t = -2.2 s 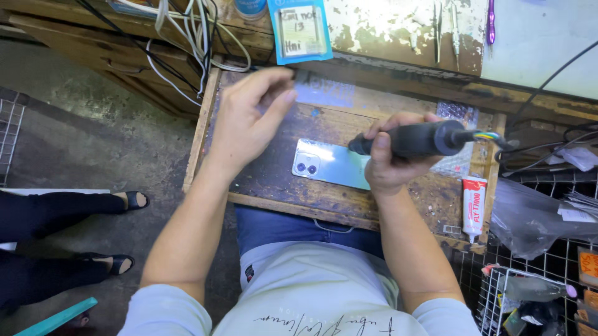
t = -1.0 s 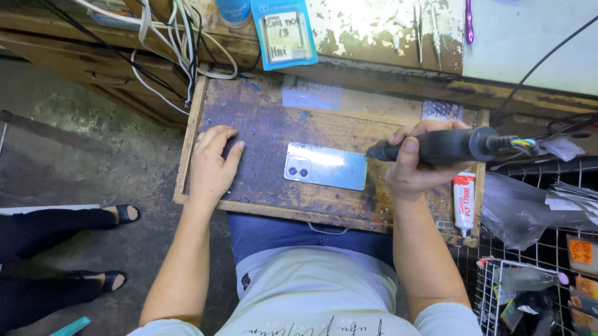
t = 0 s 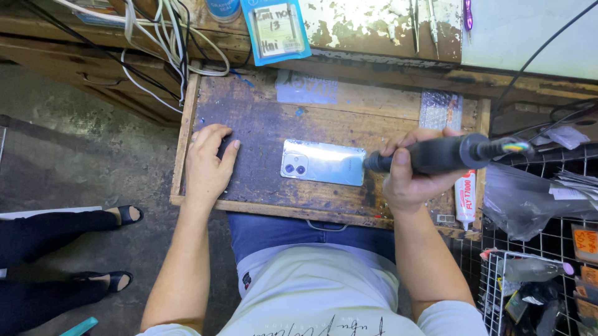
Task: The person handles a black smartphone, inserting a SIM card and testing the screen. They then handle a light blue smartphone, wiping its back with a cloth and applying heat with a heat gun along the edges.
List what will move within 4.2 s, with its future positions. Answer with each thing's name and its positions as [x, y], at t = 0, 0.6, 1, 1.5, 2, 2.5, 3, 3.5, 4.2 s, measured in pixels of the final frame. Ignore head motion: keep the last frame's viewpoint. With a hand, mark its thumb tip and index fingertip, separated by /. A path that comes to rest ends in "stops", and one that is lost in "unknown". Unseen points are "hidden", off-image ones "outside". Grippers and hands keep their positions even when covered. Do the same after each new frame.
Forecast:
black heat gun: [437, 156] [436, 174] [423, 137] [360, 127] [325, 123] [323, 125] [314, 148] [346, 171] [438, 193]
right hand: [401, 151]/[452, 138] [399, 166]/[449, 154] [389, 132]/[442, 119] [325, 126]/[371, 102] [292, 124]/[333, 99] [289, 130]/[327, 98] [281, 157]/[314, 120] [311, 177]/[348, 145] [398, 189]/[444, 170]

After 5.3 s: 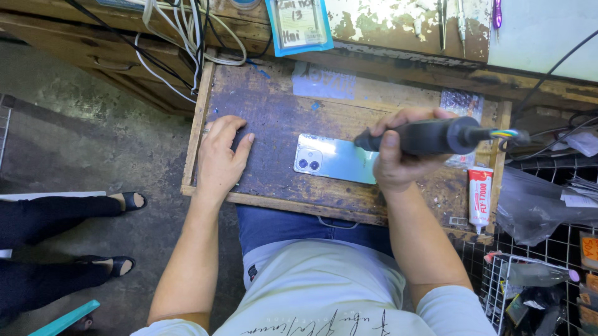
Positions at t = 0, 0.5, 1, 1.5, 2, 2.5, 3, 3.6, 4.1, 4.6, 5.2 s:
black heat gun: [426, 137] [451, 140] [421, 128] [376, 118] [355, 109] [428, 123] [450, 134] [458, 164] [435, 179] [459, 176] [471, 164]
right hand: [387, 132]/[440, 117] [414, 133]/[468, 120] [384, 124]/[436, 106] [340, 118]/[389, 94] [321, 109]/[369, 84] [391, 118]/[447, 104] [414, 128]/[476, 119] [417, 157]/[472, 146] [396, 177]/[443, 156] [419, 168]/[472, 158] [430, 154]/[486, 145]

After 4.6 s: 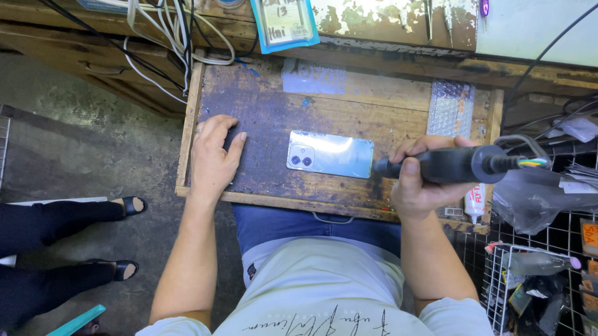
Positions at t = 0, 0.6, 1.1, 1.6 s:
black heat gun: [448, 165] [461, 153] [433, 125] [481, 140]
right hand: [408, 159]/[461, 146] [419, 145]/[475, 132] [396, 121]/[454, 106] [446, 130]/[505, 113]

